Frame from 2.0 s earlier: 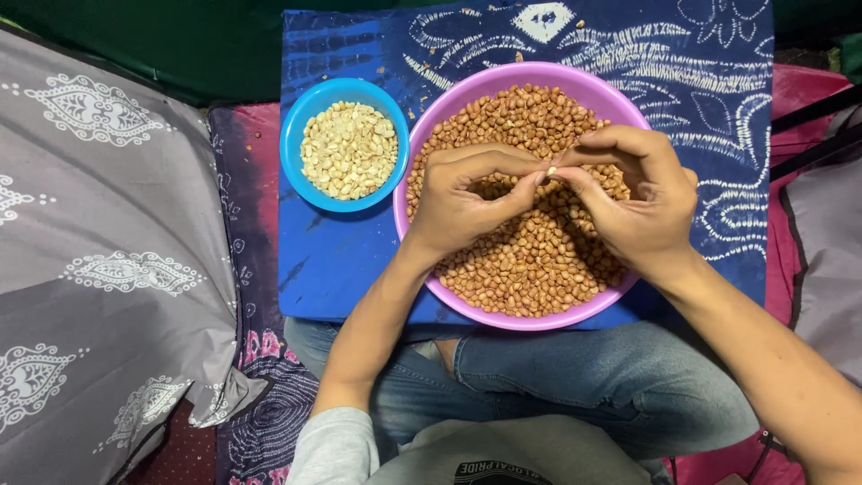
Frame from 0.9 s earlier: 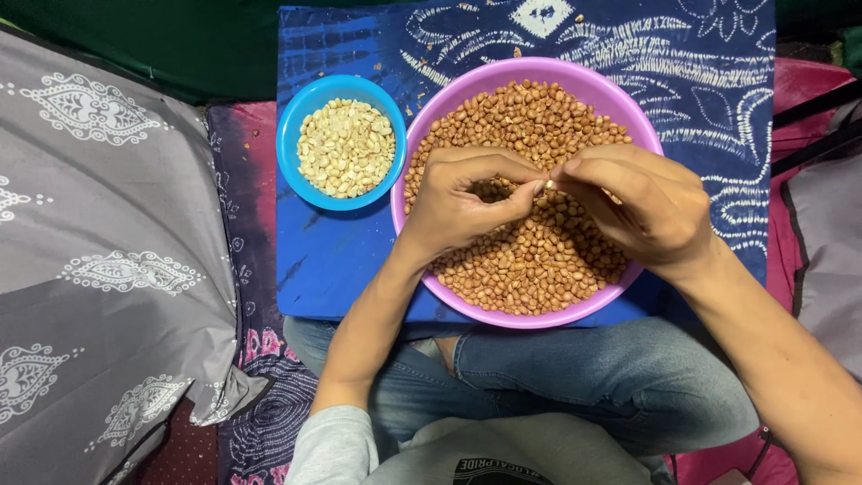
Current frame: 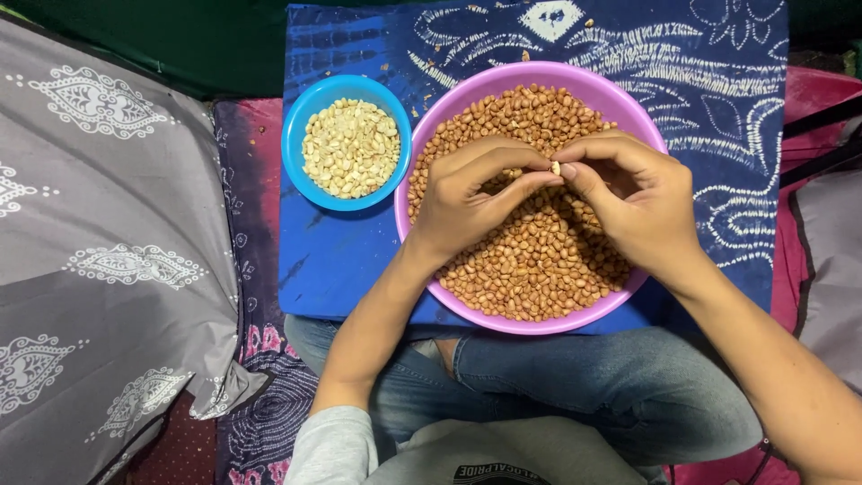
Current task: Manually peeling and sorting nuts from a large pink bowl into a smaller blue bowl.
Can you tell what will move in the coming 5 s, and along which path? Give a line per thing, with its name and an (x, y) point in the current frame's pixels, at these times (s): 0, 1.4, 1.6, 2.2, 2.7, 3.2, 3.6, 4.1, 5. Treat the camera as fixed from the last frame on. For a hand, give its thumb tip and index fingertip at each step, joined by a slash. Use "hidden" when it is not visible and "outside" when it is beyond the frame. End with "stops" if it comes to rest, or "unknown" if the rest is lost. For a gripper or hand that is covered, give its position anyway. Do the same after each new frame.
partly peeled peanut: (556, 168) (554, 179) (554, 178) (558, 173) (554, 194) (553, 189) (553, 186) (556, 181) (562, 170)
left hand: (545, 182)/(544, 166) (552, 188)/(550, 176) (550, 185)/(550, 175) (553, 189)/(556, 174) (554, 196)/(550, 188) (559, 197)/(558, 191) (552, 191)/(551, 188) (551, 184)/(550, 182) (551, 178)/(549, 175)
right hand: (566, 174)/(562, 156) (564, 184)/(555, 178) (565, 184)/(556, 180) (561, 190)/(552, 186) (563, 194)/(558, 186) (561, 185)/(551, 188) (565, 186)/(559, 174) (568, 182)/(559, 173) (575, 177)/(576, 154)

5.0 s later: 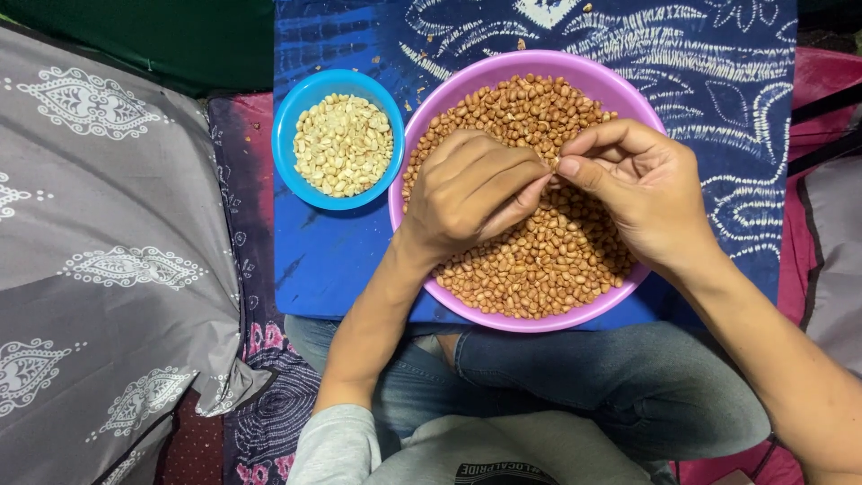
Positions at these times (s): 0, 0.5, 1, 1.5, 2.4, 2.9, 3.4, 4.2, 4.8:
right hand: (569, 172)/(570, 148) (565, 174)/(563, 152) (573, 165)/(567, 151) (570, 174)/(568, 153) (569, 168)/(581, 128) (564, 173)/(585, 127) (564, 179)/(584, 135) stops

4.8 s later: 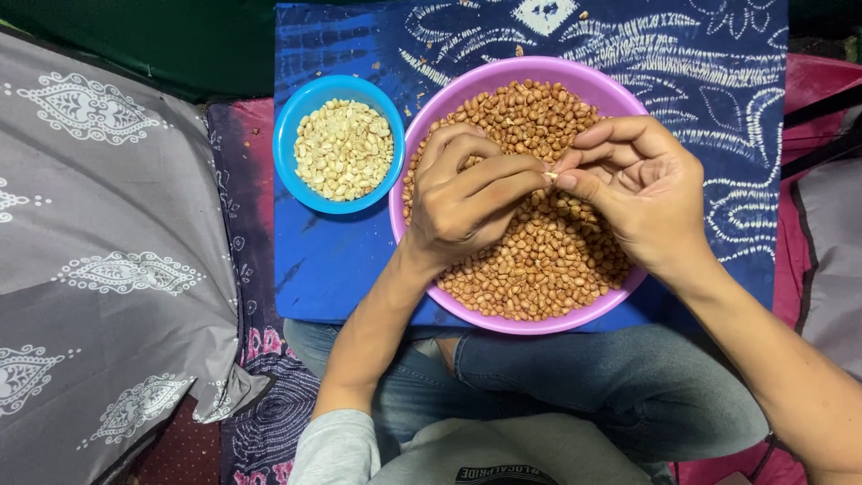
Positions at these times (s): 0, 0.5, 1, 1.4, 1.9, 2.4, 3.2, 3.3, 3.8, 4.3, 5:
left hand: (533, 177)/(546, 178) (531, 173)/(544, 177) (538, 171)/(540, 167) (534, 172)/(538, 170) (535, 175)/(542, 175) (535, 175)/(543, 174) (537, 177)/(540, 178) (534, 172)/(542, 169) (548, 186)/(542, 177) (539, 180)/(535, 179) (535, 180)/(529, 177)
right hand: (568, 183)/(584, 140) (567, 181)/(583, 142) (570, 180)/(582, 136) (567, 183)/(580, 139) (570, 183)/(579, 139) (574, 181)/(571, 143) (572, 183)/(570, 144) (572, 183)/(572, 143) (573, 186)/(567, 143) (572, 182)/(567, 140) (569, 179)/(577, 136)

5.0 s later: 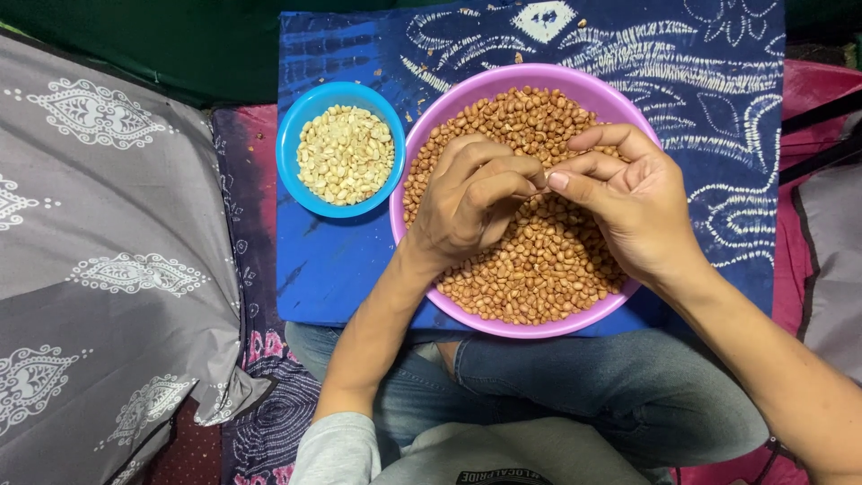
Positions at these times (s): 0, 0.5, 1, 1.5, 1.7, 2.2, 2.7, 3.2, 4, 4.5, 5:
left hand: (533, 184)/(526, 181) (530, 185)/(515, 175) (525, 182)/(519, 178) (532, 182)/(535, 183) (530, 183)/(529, 169) (515, 186)/(522, 172) (524, 186)/(538, 177) (525, 184)/(535, 176) (524, 181)/(536, 173) (525, 183)/(540, 172) (524, 190)/(539, 184)
right hand: (566, 183)/(574, 141) (558, 187)/(581, 145) (555, 187)/(578, 148) (547, 184)/(571, 155) (548, 187)/(565, 159) (549, 185)/(555, 165) (559, 172)/(558, 152) (549, 187)/(550, 161) (556, 180)/(549, 161) (553, 183)/(550, 157) (549, 188)/(550, 167)

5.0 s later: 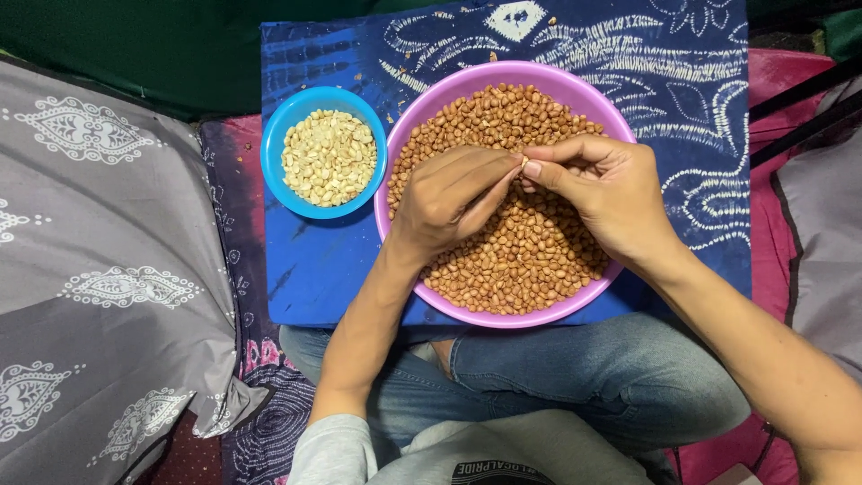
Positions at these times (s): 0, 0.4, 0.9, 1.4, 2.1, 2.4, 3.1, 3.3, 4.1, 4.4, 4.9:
right hand: (532, 173)/(532, 153) (530, 177)/(530, 156) (527, 178)/(528, 160) (529, 175)/(530, 162) (530, 168)/(533, 147) (538, 169)/(540, 149) (528, 172)/(524, 167) (530, 173)/(524, 173) (525, 182)/(523, 168) (535, 183)/(531, 162) (535, 183)/(530, 160)

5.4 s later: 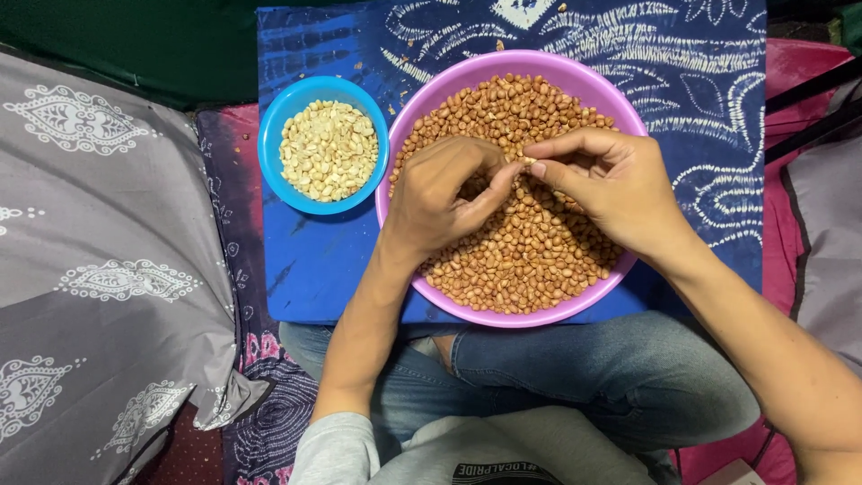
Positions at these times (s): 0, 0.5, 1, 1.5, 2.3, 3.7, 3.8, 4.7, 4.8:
partly peeled peanut: (528, 162) (528, 166) (525, 160) (519, 166) (471, 196) (522, 159) stops
left hand: (507, 167)/(497, 170) (516, 173)/(522, 165) (519, 158)/(529, 142) (516, 167)/(510, 155) (473, 195)/(457, 166) (513, 166)/(503, 143) (512, 163)/(507, 146) (515, 160)/(512, 156) (513, 157)/(515, 158)
right hand: (541, 174)/(536, 149) (542, 169)/(535, 151) (525, 174)/(534, 135) (525, 177)/(522, 146) (475, 201)/(476, 197) (531, 158)/(528, 132) stops

